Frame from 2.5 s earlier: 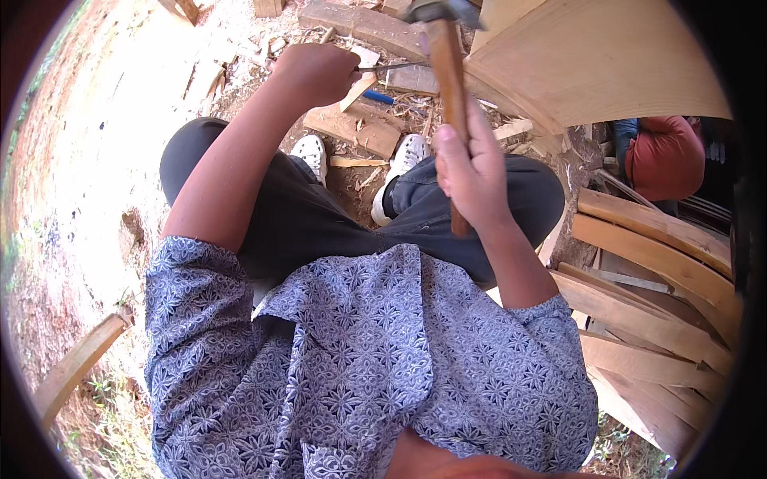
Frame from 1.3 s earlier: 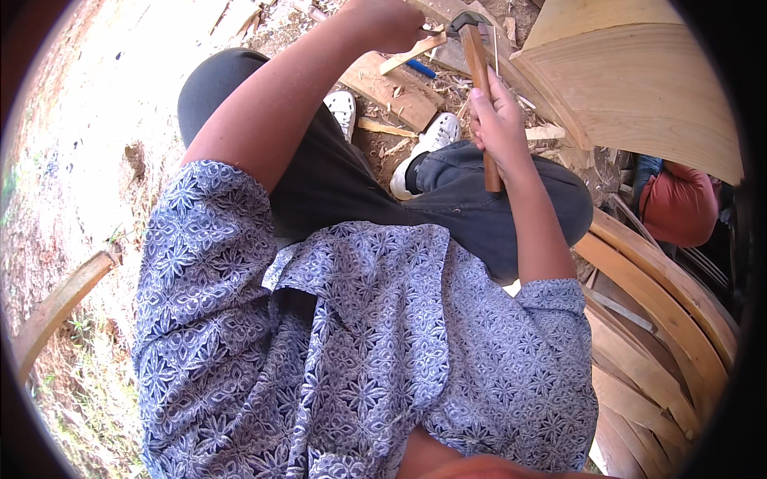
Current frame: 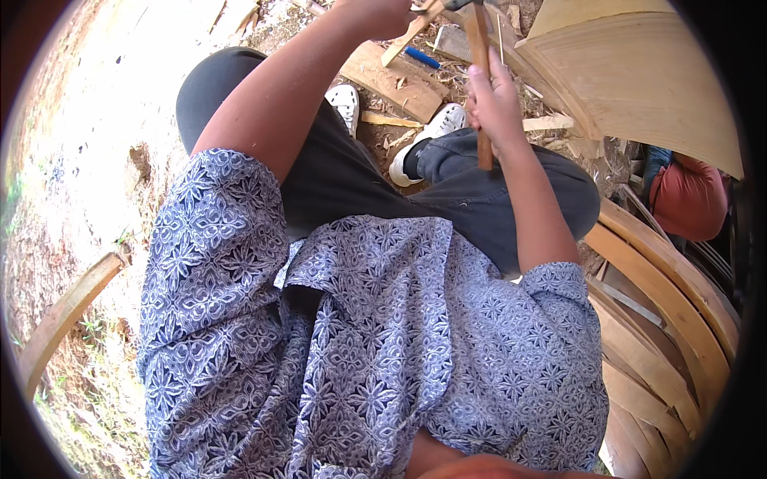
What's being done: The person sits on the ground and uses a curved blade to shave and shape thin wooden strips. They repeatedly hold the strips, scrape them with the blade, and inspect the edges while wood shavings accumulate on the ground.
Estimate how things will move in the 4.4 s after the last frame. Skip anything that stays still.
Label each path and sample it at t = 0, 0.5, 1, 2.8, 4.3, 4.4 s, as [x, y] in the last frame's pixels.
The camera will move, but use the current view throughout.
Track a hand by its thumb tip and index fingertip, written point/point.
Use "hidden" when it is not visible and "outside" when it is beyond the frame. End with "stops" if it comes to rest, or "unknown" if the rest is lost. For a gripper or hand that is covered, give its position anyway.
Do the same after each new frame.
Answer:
wooden-handled claw hammer: [479, 62] [476, 60] [480, 59] [467, 54] [456, 68] [453, 75]
curved knife with wooden handle: [417, 12] [419, 17] [414, 14] [404, 27] hidden hidden
thin wooden strip: [410, 35] [414, 37] [414, 29] [412, 32] [422, 22] [407, 23]
wider flat wooden strip: hidden hidden hidden hidden [436, 24] [423, 47]
left hand: [402, 17]/[390, 19] [411, 18]/[399, 19] [406, 16]/[391, 18] [389, 30]/[386, 27] [386, 50]/[385, 51] [384, 55]/[384, 54]
right hand: [483, 64]/[489, 38] [472, 60]/[483, 35] [474, 58]/[479, 35] [461, 53]/[472, 28] [453, 65]/[461, 49] [449, 69]/[457, 53]

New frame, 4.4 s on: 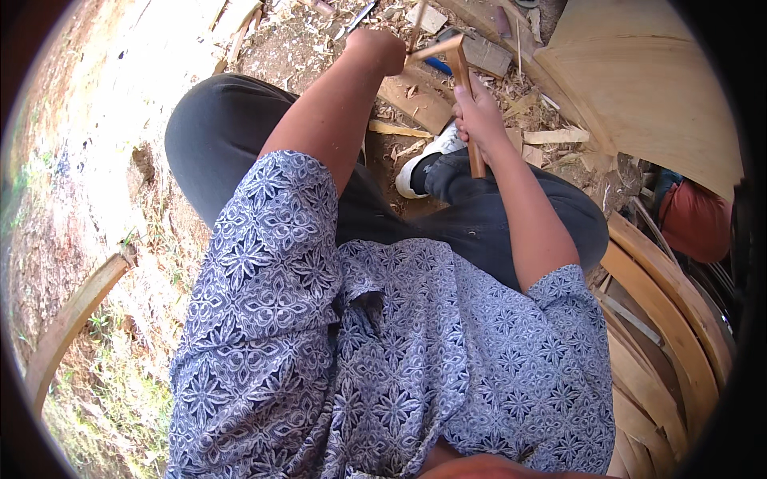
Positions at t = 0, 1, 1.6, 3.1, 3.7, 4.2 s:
wooden-handled claw hammer: [465, 93] [482, 97] [592, 109] [541, 166] hidden hidden
curved knife with wooden handle: hidden [352, 32] [380, 21] [447, 32] outside outside
thin wooden strip: [417, 25] [372, 53] [393, 19] [460, 38] outside outside
wider flat wooden strip: [434, 49] [430, 98] [539, 99] [506, 133] [506, 133] hidden
slender pale wooden stick: [519, 46] [519, 46] hidden [512, 63] [590, 32] outside
left hand: [391, 61]/[391, 59] [369, 47]/[350, 58] [401, 39]/[397, 40] [456, 48]/[454, 49] [514, 6]/outside outside
right hand: [461, 83]/[471, 63] [460, 88]/[471, 70] [567, 119]/[570, 81] [510, 72]/[509, 65] [609, 69]/[591, 46] [480, 48]/[470, 41]

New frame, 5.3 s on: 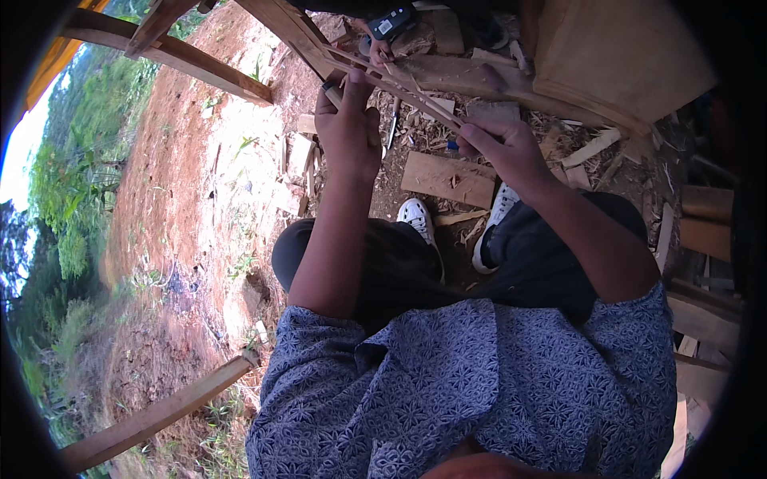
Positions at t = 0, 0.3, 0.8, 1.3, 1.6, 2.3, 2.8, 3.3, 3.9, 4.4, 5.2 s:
curved knife with wooden handle: [326, 84] [312, 82] [311, 80] [295, 88] [291, 88] [291, 87] [298, 84] [322, 85] [316, 83] [312, 108] [305, 165]
thin wooden strip: [393, 89] [392, 101] [395, 104] [387, 105] [385, 104] [383, 103] [388, 110] [406, 123] [409, 119] [402, 111] [370, 149]
slender pale wooden stick: [393, 79] [394, 92] [395, 98] [386, 98] [384, 96] [383, 97] [388, 105] [408, 119] [506, 83] hidden hidden
left hand: [355, 76]/[358, 70] [343, 73]/[344, 66] [344, 73]/[339, 67] [329, 73]/[324, 74] [323, 75]/[322, 74] [327, 74]/[318, 72] [339, 76]/[328, 71] [364, 78]/[356, 80] [350, 83]/[345, 71] [328, 106]/[335, 108] [309, 170]/[321, 181]
right hand: [464, 130]/[457, 135] [465, 142]/[458, 147] [463, 143]/[453, 144] [467, 130]/[452, 132] [468, 133]/[453, 130] [461, 140]/[458, 141] [457, 152]/[456, 151] [454, 155]/[446, 155] [561, 101]/[551, 94] [578, 265]/[580, 257] [556, 287]/[556, 287]

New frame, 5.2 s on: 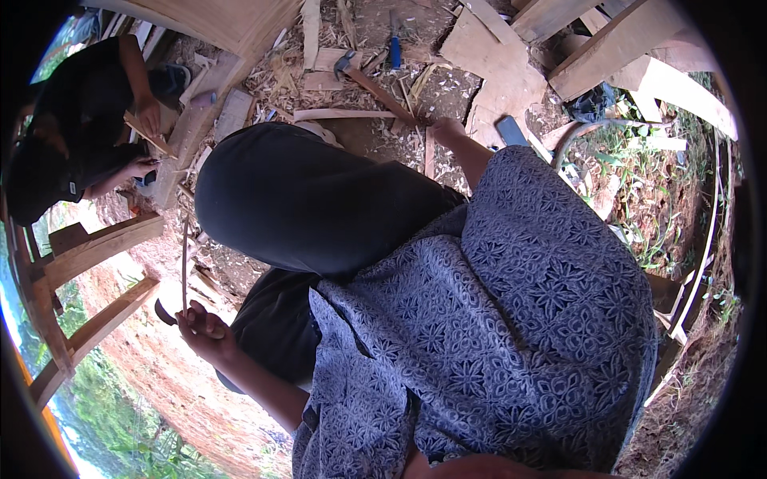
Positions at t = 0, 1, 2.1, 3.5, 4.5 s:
curved knife with wooden handle: [173, 320] [171, 297] [125, 294] [135, 279] [132, 343]
thin wooden strip: [185, 263] [141, 258] [119, 265] [136, 255] [125, 322]
left hand: [179, 317]/[188, 315] [190, 296]/[185, 285] [139, 283]/[129, 271] [164, 279]/[152, 262] [145, 337]/[140, 328]
right hand: [432, 132]/[432, 132] [475, 137]/[482, 143] outside/[233, 462] [510, 143]/[528, 120] [481, 18]/[500, 1]

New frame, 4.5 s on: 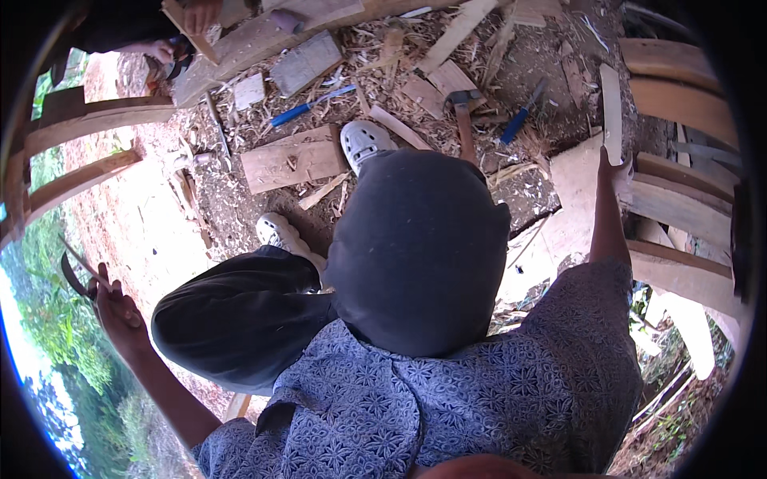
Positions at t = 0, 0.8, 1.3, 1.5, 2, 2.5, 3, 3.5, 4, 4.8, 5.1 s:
curved knife with wooden handle: [89, 292] [107, 228] [71, 209] [102, 193] [112, 175] [98, 261] [110, 274] hidden [103, 257] [91, 214] [71, 151]
thin wooden strip: [86, 266] [76, 216] [65, 280] [73, 262] [76, 260] [79, 240] [72, 245] [61, 273] [60, 242] [62, 235] [70, 250]
left hand: [104, 291]/[100, 275] [141, 244]/[132, 229] [93, 276]/[90, 270] [104, 286]/[92, 261] [92, 281]/[92, 253] [102, 276]/[106, 253] [104, 281]/[112, 267] [93, 318]/[92, 274] [103, 288]/[114, 280] [97, 289]/[104, 248] [93, 292]/[100, 252]
right hand: [601, 142]/[629, 143] [99, 261]/[113, 219] [55, 215]/[76, 200] [58, 179]/[87, 176] [70, 160]/[91, 158] [108, 274]/[81, 245] [124, 283]/[111, 272] [44, 106]/[57, 71] [114, 268]/[108, 254] [102, 221]/[96, 210] [80, 160]/[80, 145]

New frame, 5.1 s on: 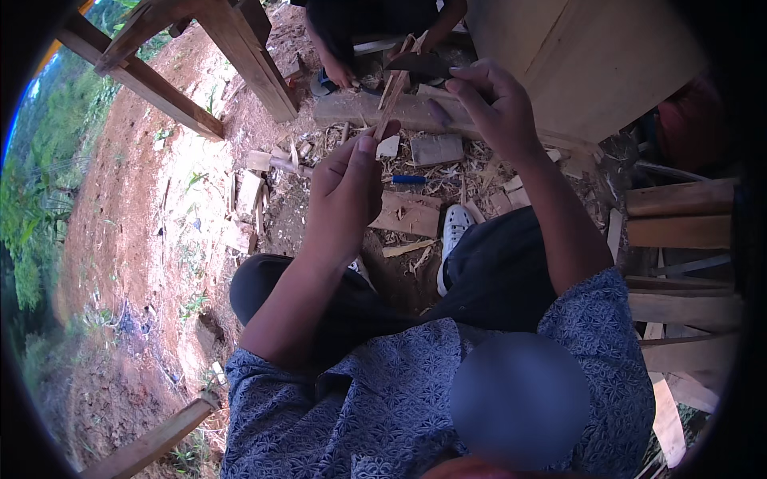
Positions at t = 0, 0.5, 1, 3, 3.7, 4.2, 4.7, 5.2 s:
curved knife with wooden handle: [446, 72] [430, 81] [472, 68] [416, 107] [452, 82] [495, 84] [433, 141] [420, 198]
thin wooden strip: [392, 98] [400, 108] [385, 91] [405, 90] [405, 104] [396, 108] [395, 155] [401, 205]
left hand: [366, 137]/[395, 129] [379, 145]/[400, 138] [360, 136]/[386, 129] [375, 150]/[380, 129] [376, 151]/[382, 132] [381, 156]/[392, 144] [376, 185]/[380, 182] [396, 216]/[388, 225]
right hand: [452, 84]/[453, 78] [433, 97]/[435, 92] [473, 70]/[473, 65] [423, 120]/[425, 110] [454, 97]/[456, 87] [501, 62]/[491, 58] [422, 134]/[425, 127] [420, 205]/[418, 197]

